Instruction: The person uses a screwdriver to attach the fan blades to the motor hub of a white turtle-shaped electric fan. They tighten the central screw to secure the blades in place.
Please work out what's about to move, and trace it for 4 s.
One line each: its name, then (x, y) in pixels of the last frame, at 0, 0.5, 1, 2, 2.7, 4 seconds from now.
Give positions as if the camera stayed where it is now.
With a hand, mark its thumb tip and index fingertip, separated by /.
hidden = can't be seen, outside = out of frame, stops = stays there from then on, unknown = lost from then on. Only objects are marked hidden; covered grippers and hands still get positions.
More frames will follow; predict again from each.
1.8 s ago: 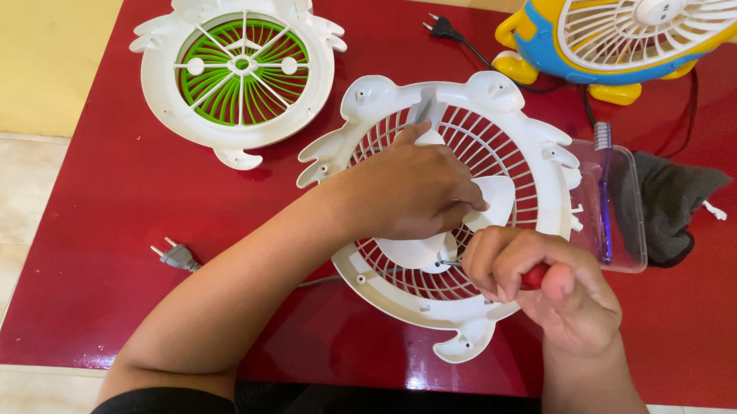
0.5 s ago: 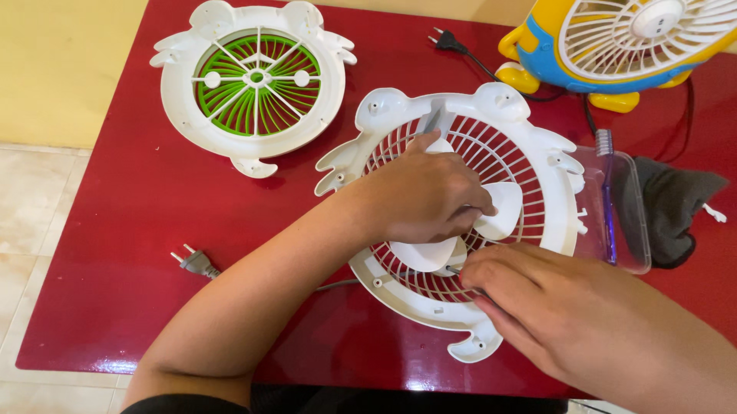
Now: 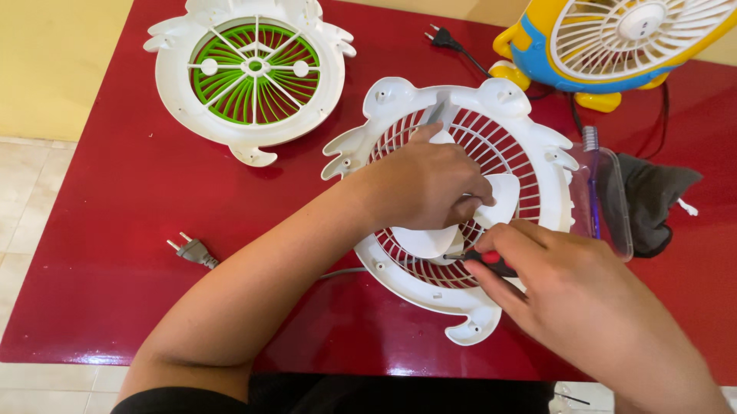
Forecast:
red and black screwdriver: (493, 261) (499, 278) (496, 269) (484, 264) (494, 273) (498, 299)
left hand: (468, 213)/(481, 208) (462, 226)/(483, 215) (468, 218)/(482, 212) (468, 222)/(484, 213) (470, 221)/(485, 215) (448, 226)/(478, 209)
right hand: (476, 276)/(498, 256) (489, 297)/(472, 265) (500, 285)/(485, 272) (458, 270)/(471, 243) (493, 291)/(478, 263) (487, 313)/(475, 284)

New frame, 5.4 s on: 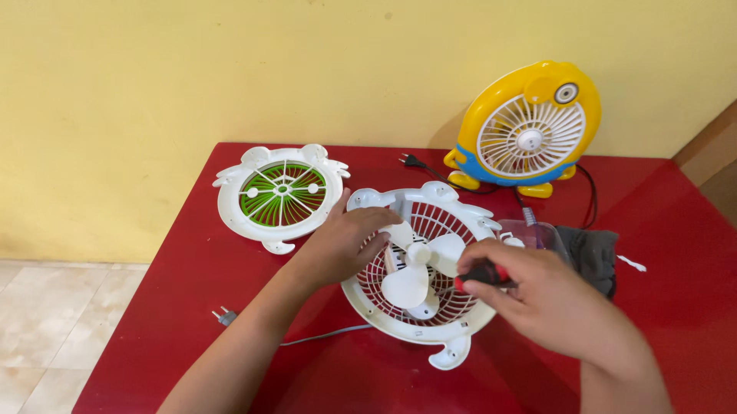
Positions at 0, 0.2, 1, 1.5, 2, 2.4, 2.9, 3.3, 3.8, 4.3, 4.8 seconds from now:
white turtle-shaped fan housing with motor and blades: (419, 262) (418, 263) (410, 260) (402, 229) stops
red and black screwdriver: (479, 274) (473, 225) (434, 233) (433, 225) (434, 235) (439, 229) (455, 227) (434, 226) (443, 225) (436, 231) (438, 229)
left hand: (385, 239)/(396, 224) (367, 236)/(377, 224) (344, 209)/(348, 191) (333, 203)/(330, 173) stops
right hand: (464, 289)/(465, 269) (465, 237)/(465, 218) (428, 248)/(416, 234) (440, 244)/(433, 222) (436, 254)/(429, 239) (442, 248)/(432, 229) (462, 244)/(452, 225) (443, 253)/(433, 232) (446, 245)/(439, 224) (442, 252)/(435, 232) (441, 248)/(436, 232)

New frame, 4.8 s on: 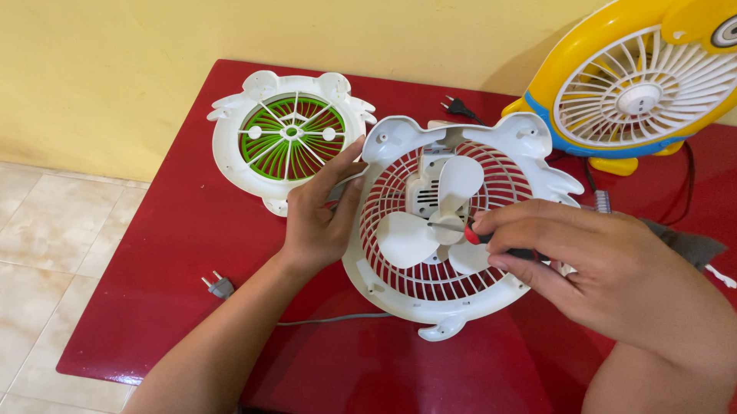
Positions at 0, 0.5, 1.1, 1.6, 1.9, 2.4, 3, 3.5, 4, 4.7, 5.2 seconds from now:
white turtle-shaped fan housing with motor and blades: (446, 224) (445, 221) (447, 214) (453, 213) (464, 216) (466, 216) (465, 213) (464, 206) (437, 200) stops
red and black screwdriver: (499, 243) (530, 229) (653, 232) (641, 218) (573, 220) (586, 201) (587, 202) (591, 191) (457, 236) (417, 230) (413, 226)
left hand: (358, 180)/(359, 139) (356, 179)/(357, 139) (356, 171)/(353, 135) (360, 172)/(356, 136) (368, 182)/(363, 146) (366, 193)/(364, 148) (375, 209)/(377, 163) (393, 225)/(394, 212) (392, 278)/(406, 272) (371, 226)/(381, 220) (390, 238)/(374, 242)
right hand: (499, 270)/(495, 248) (532, 250)/(528, 223) (634, 243)/(634, 206) (613, 241)/(618, 200) (554, 241)/(557, 206) (558, 202)/(593, 175) (560, 205)/(579, 175) (567, 204)/(580, 167) (448, 255)/(449, 228) (399, 244)/(406, 217) (412, 244)/(390, 203)

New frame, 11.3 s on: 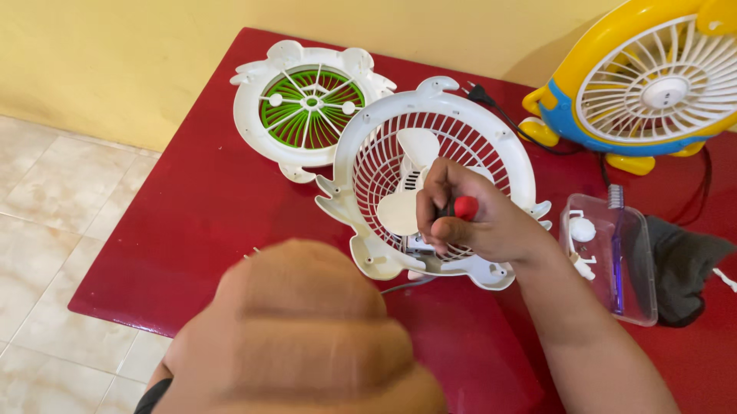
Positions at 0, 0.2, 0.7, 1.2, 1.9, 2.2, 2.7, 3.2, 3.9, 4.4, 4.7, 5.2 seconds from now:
red and black screwdriver: (453, 213) (450, 214) (450, 205) (444, 203) (437, 198) (437, 195) (438, 196) (442, 198) (438, 206) (445, 202) (442, 202) (436, 206)
left hand: (470, 367)/outside (429, 156)/(447, 150) (390, 194)/(402, 180) (391, 201)/(399, 188) (393, 198)/(400, 184) (391, 198)/(392, 189) (390, 197)/(395, 187) (389, 199)/(398, 185) (389, 201)/(396, 187) stops
right hand: (448, 227)/(440, 205) (474, 187)/(432, 218) (477, 193)/(430, 204) (433, 224)/(456, 183) (431, 218)/(433, 181) (427, 221)/(421, 185) (436, 214)/(447, 176) (452, 211)/(440, 184) (448, 223)/(433, 180) (439, 230)/(420, 188) (441, 228)/(423, 185) (453, 221)/(426, 193)

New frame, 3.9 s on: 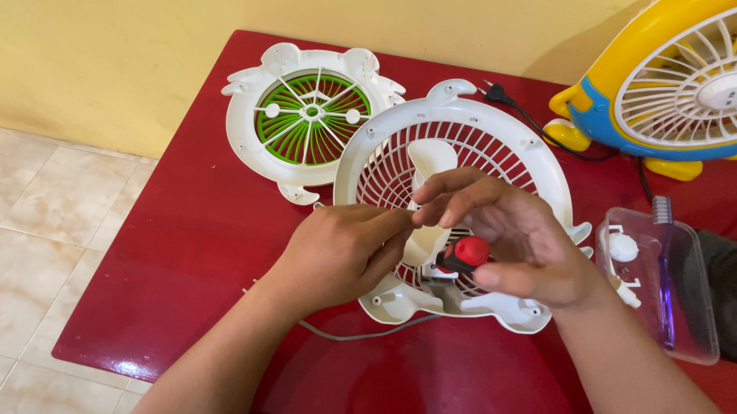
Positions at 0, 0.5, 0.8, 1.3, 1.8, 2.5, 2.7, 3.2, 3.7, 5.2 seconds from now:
red and black screwdriver: (461, 255) (468, 247) (465, 247) (458, 253) (466, 243) (451, 247) (447, 251) (446, 249) (440, 247) (425, 272)
right hand: (474, 276)/(454, 223) (462, 280)/(438, 229) (465, 279)/(441, 226) (480, 272)/(445, 237) (464, 279)/(441, 214) (471, 262)/(450, 213) (474, 263)/(440, 237) (477, 253)/(446, 235) (437, 263)/(427, 228) (426, 295)/(420, 258)

